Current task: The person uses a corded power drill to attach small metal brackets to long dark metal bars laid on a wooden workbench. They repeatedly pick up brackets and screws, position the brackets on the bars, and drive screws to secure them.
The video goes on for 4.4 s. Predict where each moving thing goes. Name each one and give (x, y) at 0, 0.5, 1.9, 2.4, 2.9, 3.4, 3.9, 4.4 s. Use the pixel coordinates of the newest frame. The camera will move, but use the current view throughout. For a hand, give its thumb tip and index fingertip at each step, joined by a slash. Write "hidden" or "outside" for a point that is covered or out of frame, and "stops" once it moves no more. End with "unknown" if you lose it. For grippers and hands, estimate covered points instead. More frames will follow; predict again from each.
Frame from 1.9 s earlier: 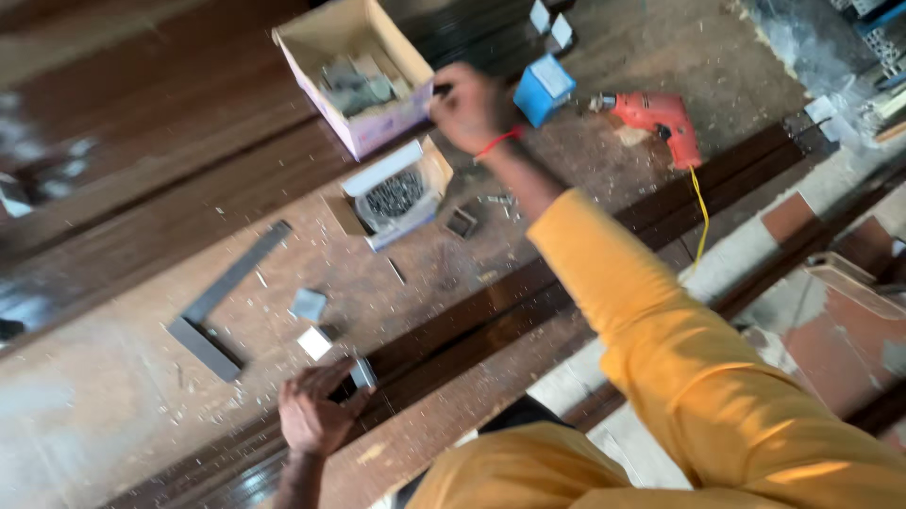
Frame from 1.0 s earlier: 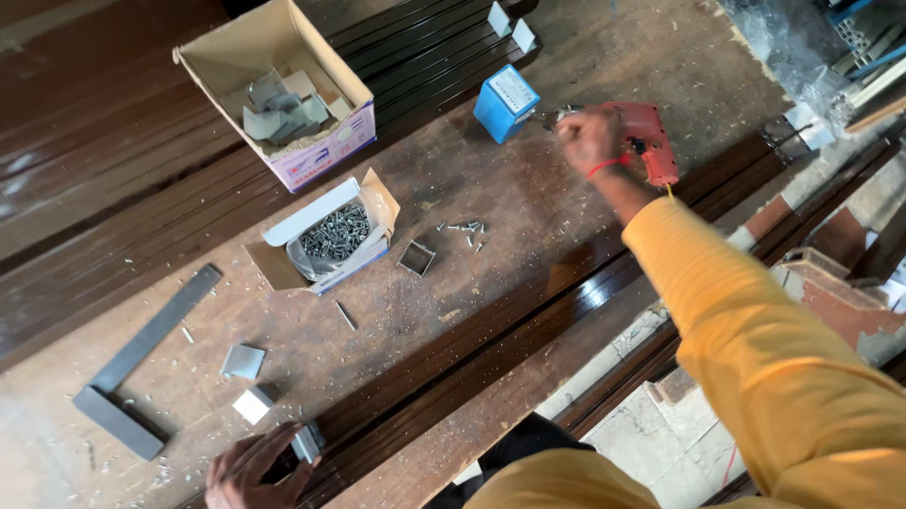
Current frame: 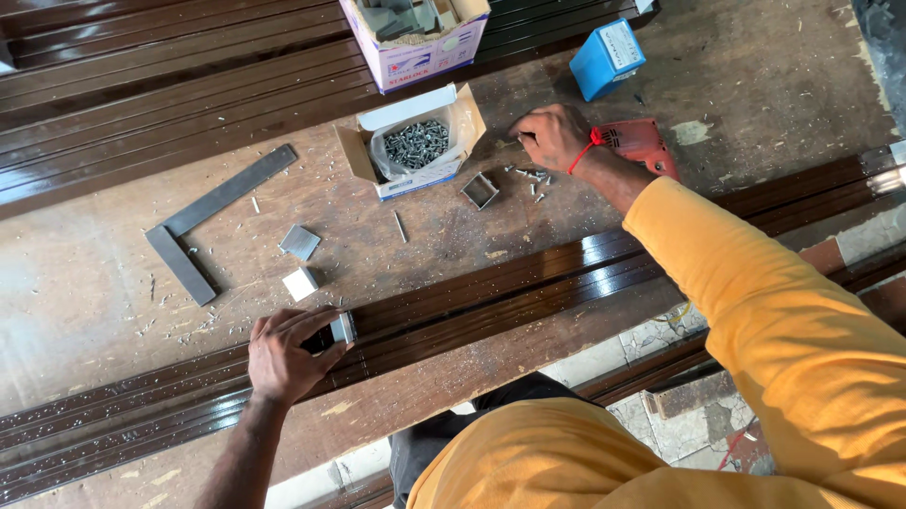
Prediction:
red corded power drill: (630, 140) (622, 140) hidden hidden (646, 351) (620, 356) (595, 371) (586, 369)
small silver angle bracket: (343, 329) (342, 327) (345, 315) (351, 305) (358, 305) (357, 309) stops
left hand: (344, 346)/(334, 315) (345, 343)/(334, 312) (349, 330)/(340, 303) (361, 323)/(349, 292) (365, 326)/(353, 293) (363, 329)/(352, 297) (362, 336)/(349, 304) (361, 336)/(349, 304)

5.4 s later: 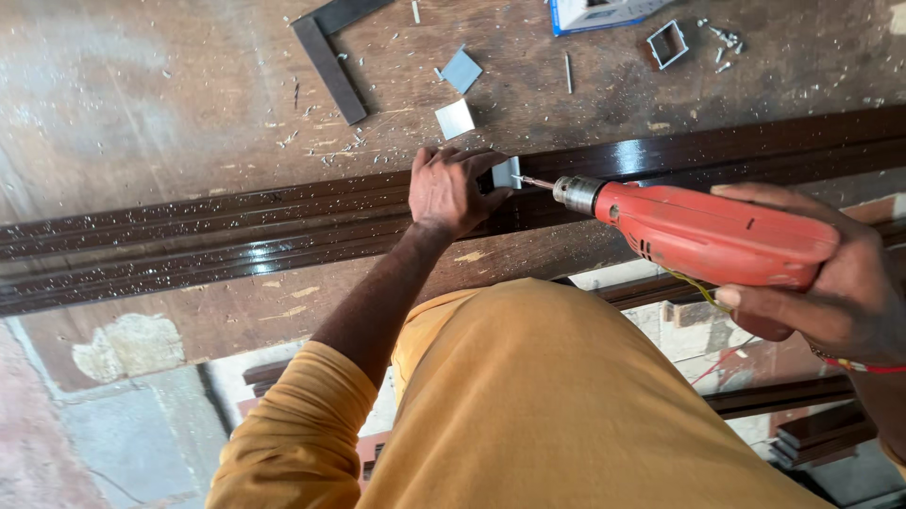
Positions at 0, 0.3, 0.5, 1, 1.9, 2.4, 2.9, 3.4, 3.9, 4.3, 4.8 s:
red corded power drill: (701, 233) (651, 204) (635, 196) (626, 189) (622, 187) (599, 180) (588, 194) (584, 192) (633, 203) (626, 298) (607, 289)
small silver angle bracket: (505, 174) (514, 173) (516, 174) (515, 178) (512, 180) (511, 184) (509, 186) (503, 186) (499, 186) (476, 194) (475, 192)
left hand: (509, 197)/(499, 156) (519, 194)/(513, 153) (522, 194)/(515, 153) (521, 197)/(513, 157) (519, 198)/(511, 161) (518, 200)/(510, 163) (517, 202)/(509, 165) (516, 203)/(508, 168) (503, 205)/(492, 170) (470, 215)/(462, 180) (464, 213)/(459, 173)
right hand: (729, 296)/(726, 198) (680, 265)/(671, 170) (663, 254)/(650, 156) (655, 247)/(638, 151) (656, 244)/(629, 150) (657, 217)/(571, 153) (654, 215)/(552, 158) (649, 218)/(543, 160) (667, 266)/(623, 165) (621, 345)/(646, 281) (606, 341)/(624, 273)

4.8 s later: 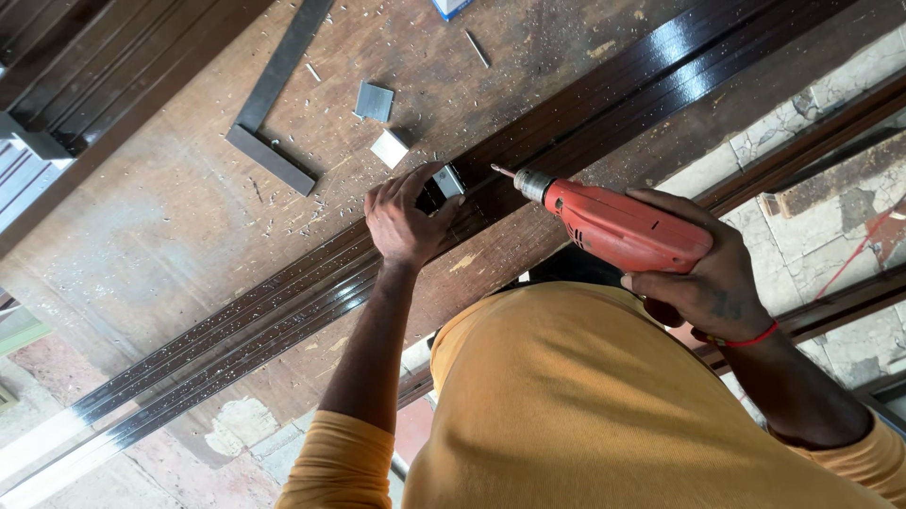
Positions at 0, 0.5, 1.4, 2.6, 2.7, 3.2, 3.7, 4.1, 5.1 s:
red corded power drill: (620, 226) (687, 207) (784, 164) (586, 253) (574, 251) (540, 241) (523, 226) (485, 228) (494, 229)
small silver screw: hidden hidden hidden (443, 182) (446, 189) (435, 200) hidden hidden hidden
left hand: (458, 200)/(436, 166) (525, 37)/(522, 8) (572, 8)/outside (446, 200)/(421, 166) (462, 195)/(426, 146) (481, 184)/(452, 156) (488, 184)/(466, 139) (493, 180)/(475, 142) (488, 189)/(470, 151)
right hand: (635, 283)/(635, 202) (691, 265)/(706, 185) (781, 221)/(805, 131) (595, 309)/(602, 222) (592, 304)/(587, 219) (570, 291)/(541, 208) (556, 283)/(516, 186) (507, 250)/(450, 193) (543, 236)/(459, 193)

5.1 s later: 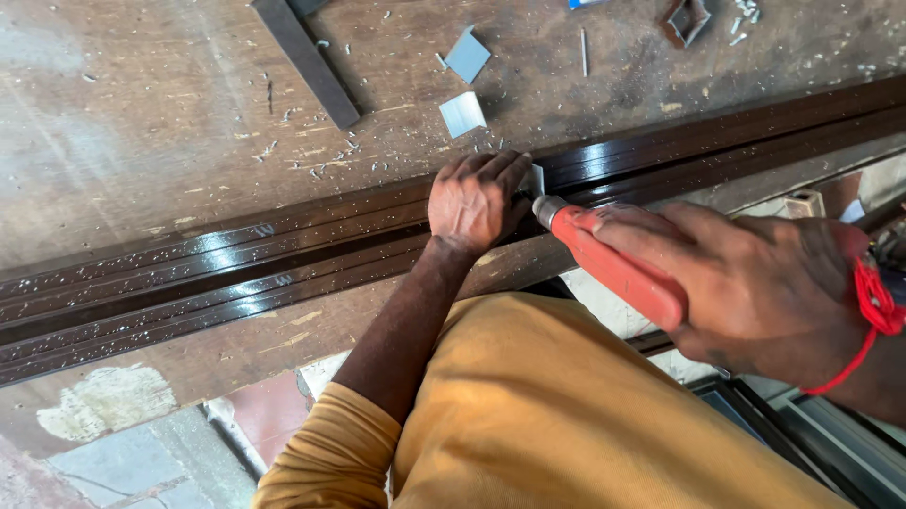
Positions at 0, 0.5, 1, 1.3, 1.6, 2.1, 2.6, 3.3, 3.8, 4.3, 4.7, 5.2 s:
red corded power drill: (616, 264) (605, 251) (638, 263) (648, 319) (649, 329) (666, 320) (672, 324) (627, 294) (621, 290) (618, 283) (611, 285) (621, 274)
small silver screw: (442, 59) (442, 59) (442, 59) (464, 92) (483, 118) (518, 168) (535, 201) (547, 211) (540, 207) (541, 207) (529, 182) (528, 177)
left hand: (527, 199)/(525, 155) (521, 195)/(522, 153) (505, 185)/(499, 138) (432, 62)/(412, 42) (420, 48)/(408, 34) (479, 155)/(497, 154) (507, 179)/(522, 184) (531, 199)/(502, 140) (533, 198)/(505, 145) (473, 206)/(465, 151) (471, 217)/(470, 164) (471, 216)/(476, 173)
right hand: (662, 286)/(596, 219) (634, 273)/(594, 205) (643, 309)/(645, 225) (644, 359)/(667, 292) (644, 372)/(672, 306) (653, 371)/(695, 296) (655, 374)/(703, 301) (623, 341)/(654, 267) (623, 335)/(649, 261) (635, 330)/(636, 253) (637, 329)/(612, 241) (642, 307)/(612, 236)

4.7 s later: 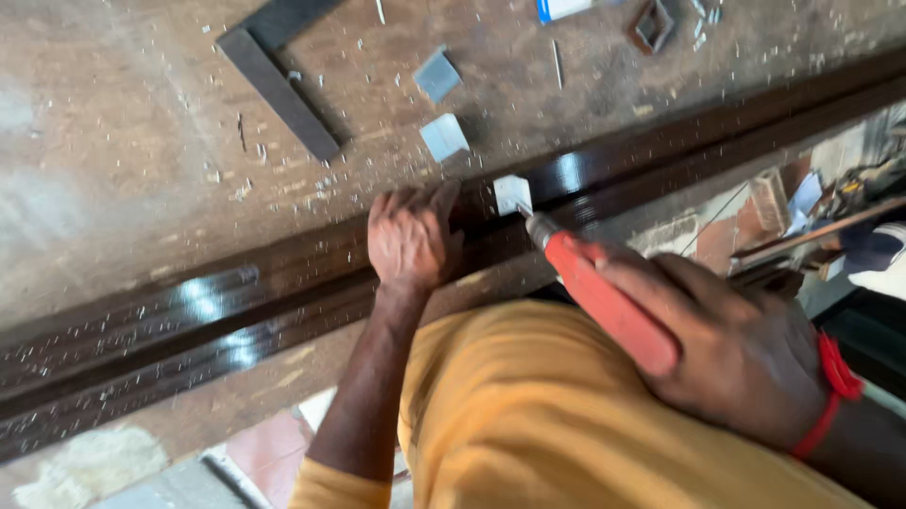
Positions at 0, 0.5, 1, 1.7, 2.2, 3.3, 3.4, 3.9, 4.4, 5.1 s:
red corded power drill: (606, 300) (613, 286) (597, 261) (629, 302) (612, 282) (622, 279) (642, 269) (659, 257) (720, 256) (663, 319)
long dark brown metal bar: (613, 156) (613, 156) (613, 156) (555, 103) (532, 92) stops
small silver angle bracket: (511, 195) (511, 195) (511, 195) (489, 138) stops
small silver angle bracket: (443, 137) (443, 137) (443, 137) (443, 137) (443, 137) (479, 235) (496, 244) stops
left hand: (456, 234)/(451, 181) (457, 233)/(459, 190) (449, 230)/(447, 180) (419, 153)/(410, 109) (421, 70)/(418, 46) (461, 220)/(453, 205) (484, 207)/(477, 198) (659, 10)/outside outside (449, 258)/(453, 250)
right hand: (634, 340)/(604, 258) (637, 317)/(602, 250) (630, 301)/(592, 217) (626, 341)/(640, 275) (620, 319)/(619, 260) (629, 306)/(632, 250) (647, 301)/(653, 238) (658, 293)/(664, 256) (711, 296)/(722, 251) (668, 360)/(676, 289)

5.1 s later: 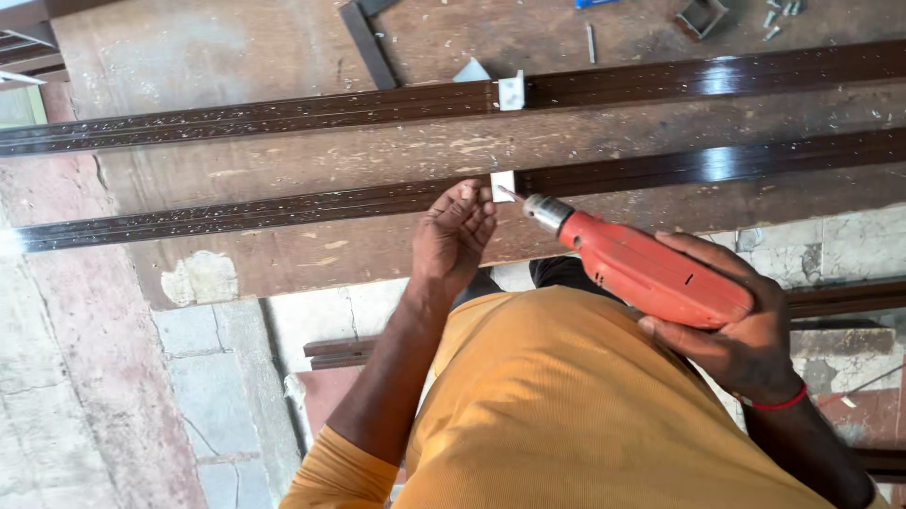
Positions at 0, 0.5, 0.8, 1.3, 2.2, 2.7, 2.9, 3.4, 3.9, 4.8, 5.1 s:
red corded power drill: (648, 271) (580, 292) (592, 301) (667, 311) (673, 312) (665, 313) (665, 313) (664, 311) (663, 311) (645, 281) (629, 285)
small silver angle bracket: (503, 185) (503, 185) (503, 185) (509, 190) (508, 194) (508, 191) (509, 191) (509, 193) (510, 194) (523, 192) (523, 192)
small silver screw: hidden (446, 190) (458, 185) (565, 149) (586, 151) (580, 159) (580, 159) (580, 158) (578, 158) (539, 165) (535, 183)
left hand: (464, 193)/(470, 188) (433, 187)/(446, 190) (463, 191)/(475, 192) (512, 206)/(508, 169) (508, 207)/(506, 176) (512, 208)/(503, 176) (512, 208)/(504, 175) (510, 209)/(504, 177) (510, 210)/(504, 177) (525, 211)/(517, 175) (524, 212)/(517, 176)
right hand: (648, 322)/(667, 240) (576, 343)/(602, 265) (585, 354)/(619, 282) (637, 357)/(706, 298) (643, 353)/(709, 299) (636, 358)/(699, 302) (635, 358)/(698, 302) (636, 356)/(699, 301) (633, 356)/(697, 299) (628, 334)/(675, 254) (619, 337)/(655, 258)

